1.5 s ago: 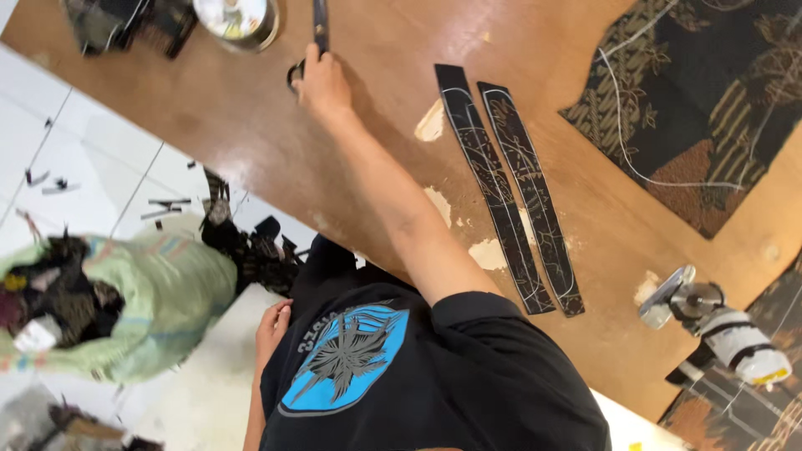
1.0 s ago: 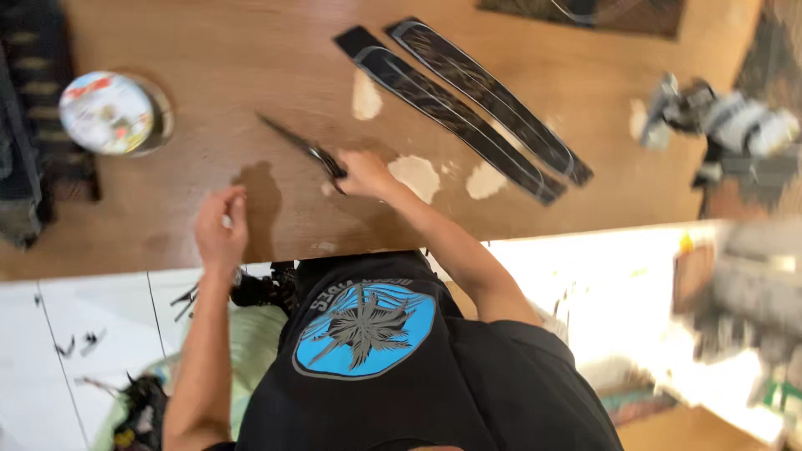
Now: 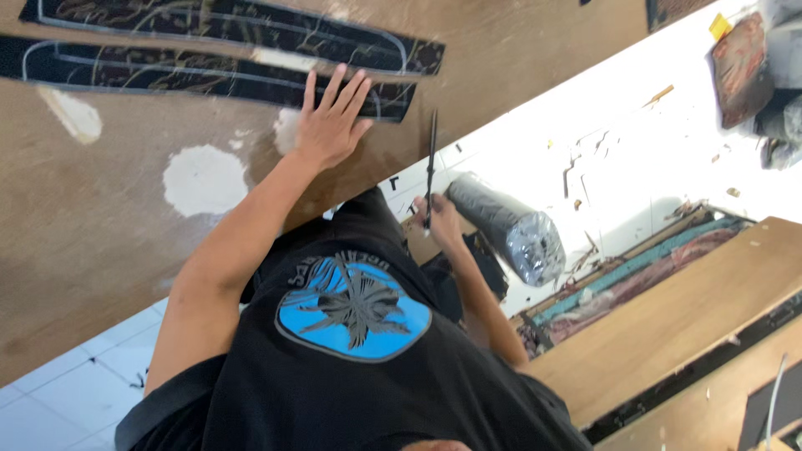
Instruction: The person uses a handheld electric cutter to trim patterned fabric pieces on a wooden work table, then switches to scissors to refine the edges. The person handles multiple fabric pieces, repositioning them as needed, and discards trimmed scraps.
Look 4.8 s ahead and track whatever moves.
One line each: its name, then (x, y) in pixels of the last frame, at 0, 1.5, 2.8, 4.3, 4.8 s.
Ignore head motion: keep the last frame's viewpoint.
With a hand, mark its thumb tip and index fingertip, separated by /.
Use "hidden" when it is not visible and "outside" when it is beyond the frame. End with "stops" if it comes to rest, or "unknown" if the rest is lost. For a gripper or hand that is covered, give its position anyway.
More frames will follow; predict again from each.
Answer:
black scissors: (431, 173) (384, 174) (401, 171) (424, 153) (483, 148)
long dark patterned fabric strip: (207, 73) (217, 75) (213, 64) (197, 56) (183, 117)
small dark patterned fabric scrap: hidden hidden hidden (405, 114) (440, 121)
left hand: (371, 133)/(369, 92) (366, 134)/(374, 97) (363, 136)/(369, 99) (361, 142)/(350, 101) (431, 141)/(443, 129)
right hand: (418, 206)/(420, 216) (373, 201)/(371, 215) (397, 208)/(416, 223) (440, 193)/(462, 191) (478, 192)/(487, 194)

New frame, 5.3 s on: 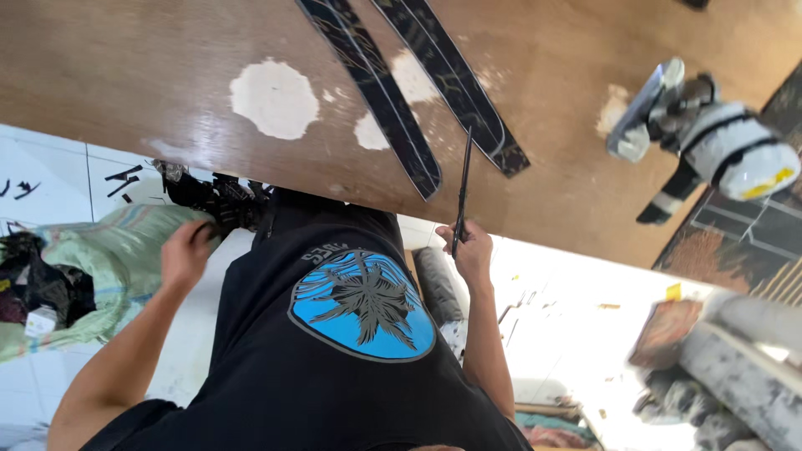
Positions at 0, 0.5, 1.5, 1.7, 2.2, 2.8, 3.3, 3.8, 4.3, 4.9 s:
black scissors: (462, 194) (494, 163) (463, 49) (446, 33) (426, 6) outside outside outside outside outside
long dark patterned fabric strip: (370, 69) (370, 69) outside outside outside outside outside outside (380, 2) (414, 14)
left hand: (208, 232)/(206, 221) (292, 175)/(297, 161) outside outside outside outside outside outside outside outside
right hand: (439, 229)/(446, 234) (464, 193)/(476, 205) (450, 67)/(467, 76) (443, 56)/(460, 68) (413, 28)/(430, 42) (433, 8)/(455, 11) outside outside outside outside

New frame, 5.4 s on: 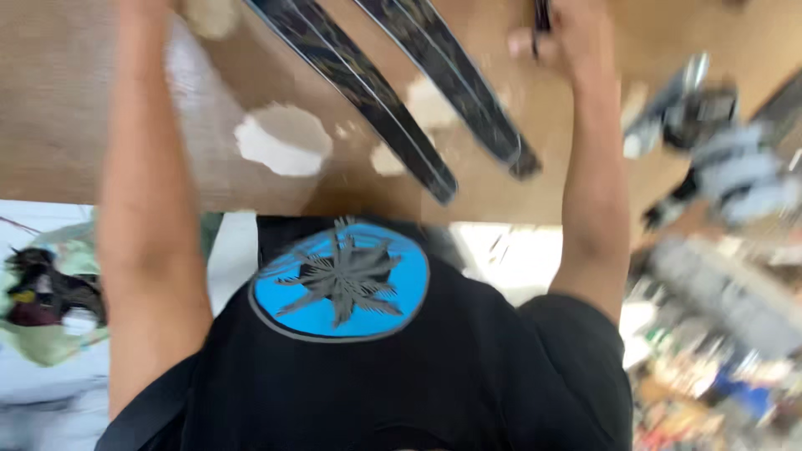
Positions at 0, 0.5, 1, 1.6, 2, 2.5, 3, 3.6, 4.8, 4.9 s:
long dark patterned fabric strip: (357, 81) (357, 81) (357, 81) (374, 56) (412, 63) (436, 94) (457, 119) (452, 116) (402, 84) (396, 82)
small black fabric scrap: (137, 22) (99, 112) hidden hidden hidden hidden hidden hidden hidden hidden
right hand: (519, 56)/(569, 37) (535, 94)/(537, 91) (472, 174)/(489, 166) (447, 167)/(459, 163) (471, 172)/(492, 165) (496, 187)/(515, 181) (531, 202)/(526, 192) (510, 162)/(527, 147) (433, 110)/(442, 101) (427, 106)/(434, 96)

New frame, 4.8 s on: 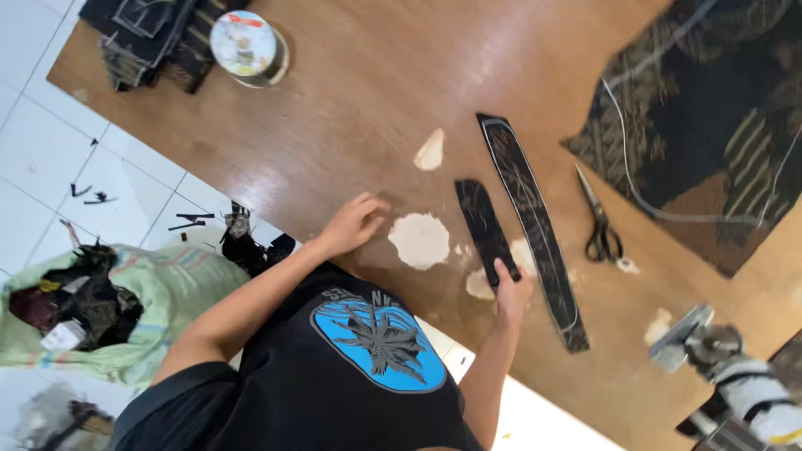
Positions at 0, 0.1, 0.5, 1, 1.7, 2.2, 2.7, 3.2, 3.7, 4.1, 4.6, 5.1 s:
black scissors: (598, 219) (598, 219) (598, 219) (598, 219) (598, 219) (598, 219) (568, 177) (603, 242) (561, 300) (532, 317) (495, 316) (437, 320)
long dark patterned fabric strip: (485, 232) (484, 226) (449, 147) outside hidden hidden hidden hidden hidden hidden hidden hidden
long dark patterned fabric strip: (536, 228) (536, 228) (536, 228) (536, 228) (536, 228) (536, 228) (485, 181) (450, 158) (403, 126) (394, 140) (393, 142) (383, 149)
left hand: (380, 220)/(386, 207) (344, 215)/(348, 206) (209, 142)/(208, 131) (218, 145)/(217, 128) (229, 136)/(229, 123) (348, 161)/(360, 153) (476, 187)/(496, 165) (442, 164)/(461, 137) (448, 192)/(468, 164) (429, 223)/(453, 203) (431, 231)/(454, 216) (424, 233)/(446, 217)
right hand: (498, 260)/(505, 259) (496, 252)/(503, 250) (467, 146)/(462, 135) outside (365, 181)/(372, 172) (486, 280)/(493, 274) (550, 210)/(564, 193) (557, 256)/(578, 254) (510, 285)/(502, 303) (483, 296)/(476, 317) (452, 305)/(443, 320) (397, 329)/(381, 333)

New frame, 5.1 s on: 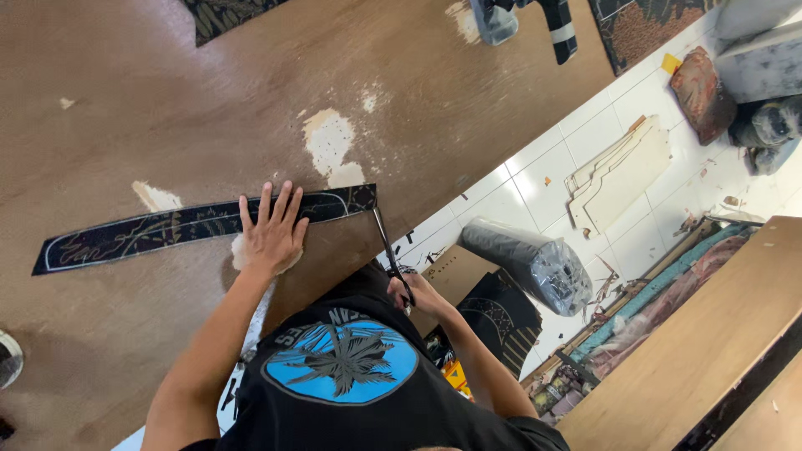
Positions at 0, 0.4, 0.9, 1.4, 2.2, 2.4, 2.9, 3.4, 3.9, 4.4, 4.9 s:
black scissors: (390, 253) (373, 253) (342, 241) (343, 241) (364, 227) (366, 223) (368, 213) (369, 207) (381, 202) (272, 202) (232, 198)
long dark patterned fabric strip: (204, 223) (207, 216) (192, 219) (188, 216) (183, 218) (183, 217) (186, 218) (192, 217) (179, 233) (260, 224) (253, 224)
small dark patterned fabric scrap: hidden hidden hidden hidden hidden hidden (355, 185) (355, 185) (370, 162) stops
left hand: (306, 222)/(299, 192) (304, 215)/(297, 184) (311, 216)/(307, 185) (310, 215)/(307, 185) (314, 217)/(311, 188) (316, 218)/(311, 187) (321, 220)/(312, 188) (324, 222)/(305, 185) (301, 228)/(276, 200) (278, 233)/(246, 216) (231, 225)/(180, 224)
right hand: (394, 282)/(394, 295) (374, 273)/(374, 285) (347, 267)/(351, 281) (349, 270)/(359, 282) (384, 261)/(396, 265) (391, 256)/(406, 256) (399, 247)/(420, 240) (402, 239)/(420, 233) (412, 231)/(434, 224) (336, 220)/(355, 202) (302, 201)/(320, 185)

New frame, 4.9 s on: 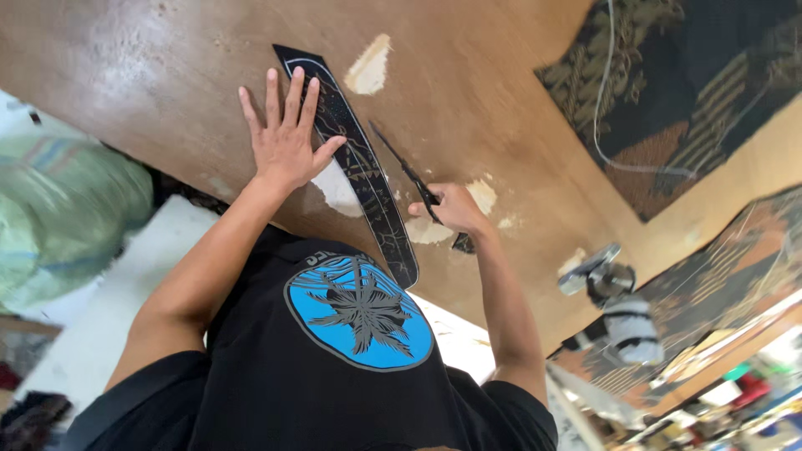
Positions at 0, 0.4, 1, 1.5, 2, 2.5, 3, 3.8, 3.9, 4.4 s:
black scissors: (409, 170) (391, 128) (394, 120) (411, 113) (413, 96) (409, 79) (416, 54) (501, 80) (492, 77) (501, 88)
long dark patterned fabric strip: (360, 165) (363, 158) (358, 145) (362, 145) (355, 148) (356, 147) (359, 144) (381, 140) stops
small dark patterned fabric scrap: (465, 243) (465, 243) (465, 243) (465, 243) (465, 243) (465, 243) (465, 243) (465, 243) (465, 243) (493, 206)
curved black fabric scrap: hidden hidden hidden hidden hidden (274, 6) (274, 6) (322, 17) (322, 21) (317, 6)
left hand: (344, 141)/(314, 78) (350, 140)/(315, 78) (348, 131)/(324, 75) (350, 129)/(327, 75) (346, 132)/(329, 80) (348, 128)/(332, 78) (349, 126)/(331, 75) (296, 35)/(291, 5) (287, 29)/(288, 4) (304, 22)/(300, 4)
right hand: (411, 209)/(427, 211) (388, 164)/(403, 171) (388, 152)/(410, 156) (406, 145)/(436, 144) (420, 127)/(454, 115) (420, 106)/(446, 82) (440, 80)/(460, 51) (478, 120)/(513, 114) (479, 121)/(504, 111) (482, 218)/(499, 199)

